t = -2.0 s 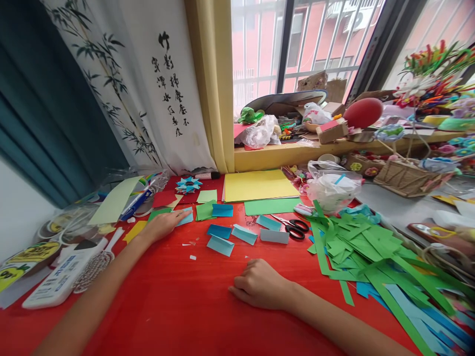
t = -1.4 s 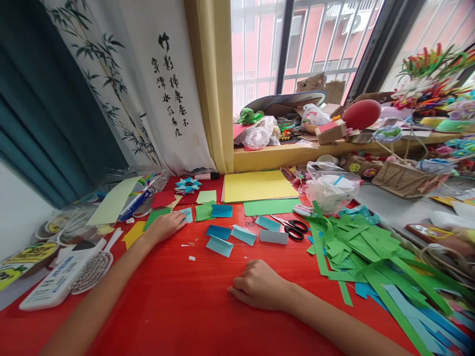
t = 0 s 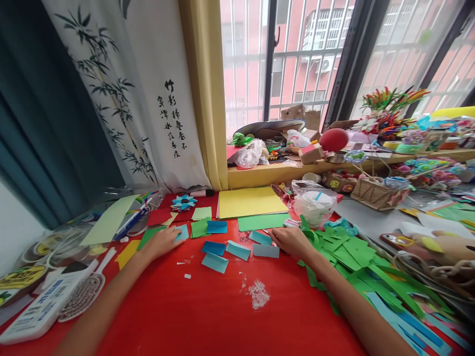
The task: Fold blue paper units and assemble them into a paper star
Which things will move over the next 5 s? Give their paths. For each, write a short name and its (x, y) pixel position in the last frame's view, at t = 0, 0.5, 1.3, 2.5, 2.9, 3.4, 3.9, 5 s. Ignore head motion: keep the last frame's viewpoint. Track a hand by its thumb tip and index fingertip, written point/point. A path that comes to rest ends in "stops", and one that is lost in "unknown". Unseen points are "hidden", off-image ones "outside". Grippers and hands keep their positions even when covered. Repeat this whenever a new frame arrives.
light blue paper square: (181, 233) (181, 232) (181, 234) (179, 234) (217, 255) (223, 260) (213, 250) (231, 263)
light blue paper square: hidden hidden hidden hidden hidden (225, 265) (223, 276) (208, 310)
left hand: (182, 239)/(183, 232) (177, 238)/(186, 229) (181, 235)/(187, 227) (172, 229)/(176, 221) (211, 242)/(212, 242) (213, 248)/(213, 241) (203, 243)/(203, 240) (224, 276)/(236, 269)
right hand: (271, 232)/(278, 240) (266, 235)/(272, 243) (261, 237)/(268, 247) (268, 232)/(275, 241) (239, 265)/(239, 266) (235, 263)/(245, 270) (233, 271)/(245, 279) (237, 265)/(230, 270)

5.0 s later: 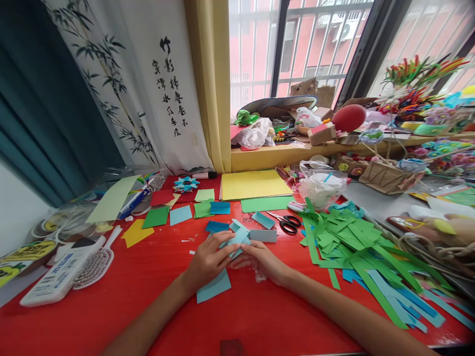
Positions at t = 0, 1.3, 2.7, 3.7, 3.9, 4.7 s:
light blue paper square: (236, 240) (238, 261) (236, 255) (240, 242) (234, 259) (242, 286)
left hand: (229, 253)/(241, 247) (235, 246)/(237, 242) (230, 241)/(231, 244) (234, 247)/(230, 253) (235, 249)/(232, 253) (235, 255)/(234, 262)
right hand: (242, 243)/(235, 247) (238, 247)/(234, 253) (234, 256)/(233, 258) (247, 236)/(246, 237) (239, 248)/(241, 253) (233, 262)/(243, 268)

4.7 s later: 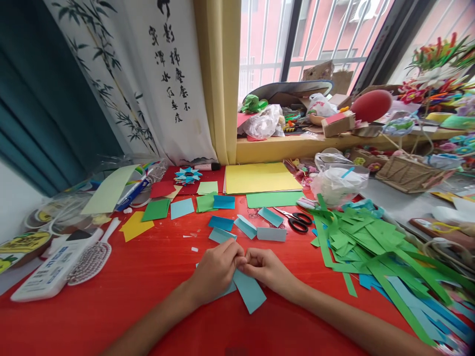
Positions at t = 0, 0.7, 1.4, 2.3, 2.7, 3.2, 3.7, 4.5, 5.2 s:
light blue paper square: (249, 289) (203, 225) stops
light blue paper square: (222, 287) (222, 287) (219, 278) (235, 245) (244, 241) (240, 259) (240, 258) (239, 260) (239, 269)
right hand: (240, 264)/(251, 270) (238, 270)/(238, 285) (238, 263)/(240, 276) (248, 243)/(246, 251) (259, 233)/(248, 243) (248, 247)/(243, 252) (248, 248)/(243, 252) (246, 250)/(242, 255) (248, 249)/(244, 258)

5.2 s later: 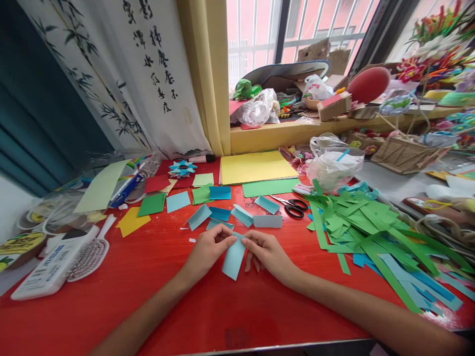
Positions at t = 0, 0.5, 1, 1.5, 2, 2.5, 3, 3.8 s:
light blue paper square: (235, 256) (239, 265) (248, 239) (245, 241) (243, 232) (242, 231) (240, 237) (244, 244)
left hand: (236, 236)/(232, 241) (244, 247)/(235, 254) (236, 234)/(226, 246) (242, 252)/(245, 233) (240, 244)/(241, 227) (236, 235)/(240, 224) (230, 228)/(229, 223) (228, 239)/(235, 234)
right hand: (243, 237)/(240, 246) (243, 239)/(246, 252) (256, 218)/(259, 231) (250, 222)/(246, 232) (244, 235)/(241, 227) (245, 230)/(241, 228) (249, 227)/(242, 232) (250, 225)/(246, 236)

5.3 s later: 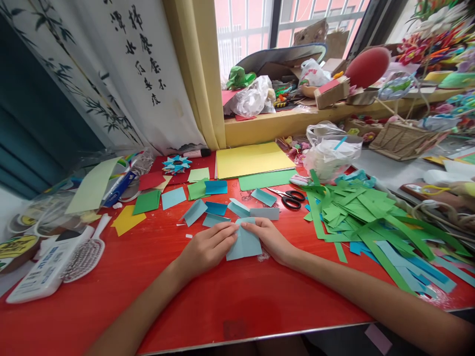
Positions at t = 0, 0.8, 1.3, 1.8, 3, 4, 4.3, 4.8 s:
light blue paper square: (244, 240) (243, 249) (244, 245) (243, 243) (244, 251) (243, 244) stops
left hand: (230, 244)/(240, 240) (233, 231)/(238, 232) (234, 232)/(233, 226) (233, 231)/(235, 229) (235, 232)/(236, 235) (232, 227)/(232, 233) (233, 228)/(231, 233) (235, 233)/(231, 237)
right hand: (243, 222)/(239, 231) (239, 237)/(233, 212) (241, 232)/(239, 203) (240, 230)/(236, 209) (238, 245)/(230, 220) (238, 239)/(232, 218) (238, 237)/(234, 217) (238, 235)/(234, 218)

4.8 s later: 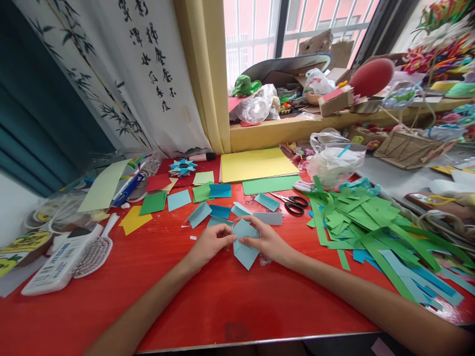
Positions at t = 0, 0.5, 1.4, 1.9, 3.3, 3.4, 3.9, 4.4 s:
light blue paper square: (246, 244) (250, 229) (246, 243) (244, 244) (239, 221) (235, 216) (244, 220) (244, 226)
left hand: (239, 236)/(235, 240) (239, 240)/(236, 244) (232, 229)/(233, 237) (231, 229)/(232, 236) (227, 224)/(228, 233) (226, 224)/(227, 231) (237, 231)/(233, 242) (236, 234)/(238, 233)
right hand: (241, 238)/(238, 222) (247, 223)/(246, 219) (246, 226)/(237, 223) (247, 230)/(236, 229) (244, 242)/(235, 228) (244, 244)/(232, 227) (242, 233)/(241, 240) (243, 230)/(247, 242)

